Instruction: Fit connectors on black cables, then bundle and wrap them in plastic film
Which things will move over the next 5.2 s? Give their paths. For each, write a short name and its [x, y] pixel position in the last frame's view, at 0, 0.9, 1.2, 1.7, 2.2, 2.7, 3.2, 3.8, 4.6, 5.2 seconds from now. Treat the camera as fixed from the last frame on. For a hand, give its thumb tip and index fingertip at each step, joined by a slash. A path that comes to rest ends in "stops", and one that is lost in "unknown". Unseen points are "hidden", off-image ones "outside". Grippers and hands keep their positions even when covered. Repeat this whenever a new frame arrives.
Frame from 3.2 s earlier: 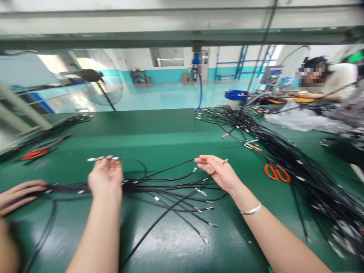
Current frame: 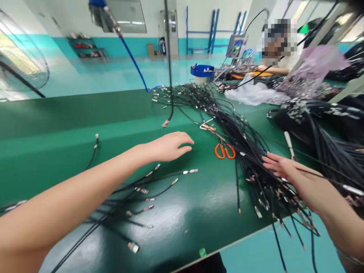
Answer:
black cable with metal terminals: [77, 244] outside outside [15, 253] [13, 259] stops
left hand: [188, 148]/[192, 144] outside outside [66, 228]/[80, 215] [132, 205]/[140, 199] [125, 209]/[129, 205] [125, 210]/[130, 205] [131, 229]/[142, 223] [139, 209]/[144, 202] [134, 210]/[137, 208]
right hand: [287, 160]/[274, 157] [132, 256]/[140, 238] [150, 217]/[154, 217] [144, 215]/[149, 207] [139, 198]/[146, 203] [132, 214]/[139, 205] [133, 212]/[135, 199] [154, 182]/[156, 177] [146, 198]/[154, 199] [143, 209]/[147, 202]

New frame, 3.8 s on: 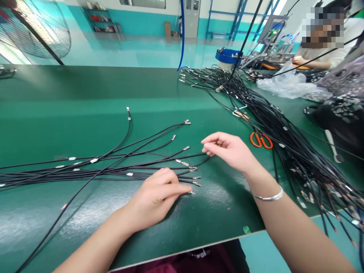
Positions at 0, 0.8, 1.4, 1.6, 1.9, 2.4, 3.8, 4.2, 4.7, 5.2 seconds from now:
black cable with metal terminals: hidden hidden hidden hidden hidden hidden hidden [85, 172] [73, 176] [68, 177]
left hand: [179, 191]/[194, 187] [184, 176]/[186, 171] [181, 175]/[185, 173] [180, 175]/[183, 174] [180, 174]/[183, 172] [178, 170]/[177, 168] [179, 178]/[181, 174] [185, 189]/[190, 189] [177, 172]/[184, 164] [177, 168]/[183, 164]
right hand: [205, 150]/[202, 148] [193, 165]/[196, 170] [196, 173]/[193, 170] [197, 176]/[193, 170] [197, 177]/[193, 170] [196, 171]/[192, 167] [200, 165]/[196, 161] [193, 166]/[193, 165] [191, 167]/[191, 167] [186, 168]/[187, 164]

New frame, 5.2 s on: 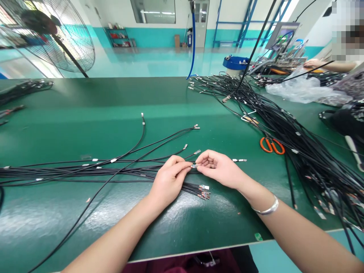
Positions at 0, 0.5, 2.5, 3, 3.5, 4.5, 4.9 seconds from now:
black cable with metal terminals: [100, 171] [102, 170] [312, 99] hidden hidden hidden hidden
black cable with white labels: [111, 171] [111, 171] [111, 171] [111, 171] [111, 171] [132, 156] [144, 150]
left hand: [188, 168]/[194, 165] [188, 167]/[193, 165] [293, 105]/[298, 106] [237, 84]/[236, 76] [197, 168]/[198, 162] [187, 145]/[181, 121] [183, 145]/[184, 136]

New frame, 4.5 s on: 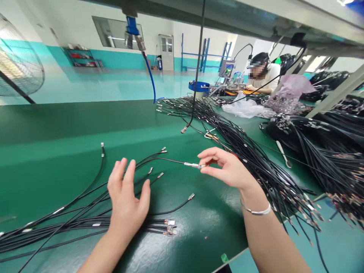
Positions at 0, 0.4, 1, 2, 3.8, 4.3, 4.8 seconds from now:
black cable with white labels: [85, 206] [97, 198] [104, 206] [66, 230] stops
black cable with metal terminals: [85, 225] [85, 225] [85, 225] [88, 230] [317, 82] [253, 151] hidden
left hand: [149, 182]/[137, 162] [147, 181]/[148, 170] [162, 192]/[163, 185] [177, 208]/[180, 200] [275, 96]/[275, 98] [203, 105]/[205, 97] [135, 206]/[138, 197]
right hand: [204, 173]/[200, 159] [209, 166]/[206, 161] [206, 157]/[209, 162] [194, 201]/[191, 196] unknown

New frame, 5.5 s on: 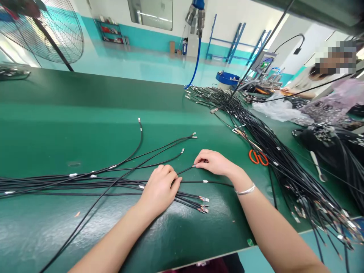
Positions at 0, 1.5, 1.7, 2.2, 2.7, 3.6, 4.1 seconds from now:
black cable with metal terminals: [88, 182] [95, 181] [94, 182] [97, 181] [98, 181] [92, 182] [64, 194]
left hand: [181, 178]/[176, 183] [170, 172]/[173, 172] [170, 172]/[173, 172] [169, 173]/[173, 171] [169, 170]/[173, 169] [170, 170]/[175, 169] [172, 175]/[178, 174]
right hand: [197, 166]/[196, 167] [198, 157]/[193, 158] [197, 159]/[195, 161] [200, 157]/[197, 156] [200, 157]/[199, 154] [196, 159]/[191, 161] [183, 184]/[180, 186]

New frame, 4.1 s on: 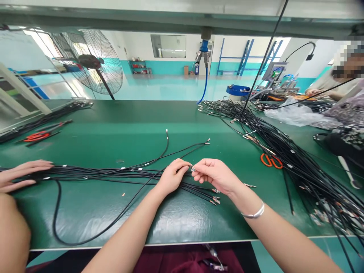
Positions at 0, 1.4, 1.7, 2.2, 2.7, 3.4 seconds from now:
black cable with metal terminals: [122, 173] [145, 167] [145, 167] [146, 167] [136, 168] [148, 169]
left hand: [188, 167]/[193, 167] [211, 160]/[211, 162] [211, 161]/[210, 162] [211, 161]/[211, 161] [191, 152]/[189, 148] [195, 157]/[194, 160]
right hand: [195, 166]/[194, 171] [214, 157]/[215, 161] [214, 155]/[215, 161] [214, 155]/[215, 160] [215, 155]/[218, 160] [226, 143]/[222, 149]

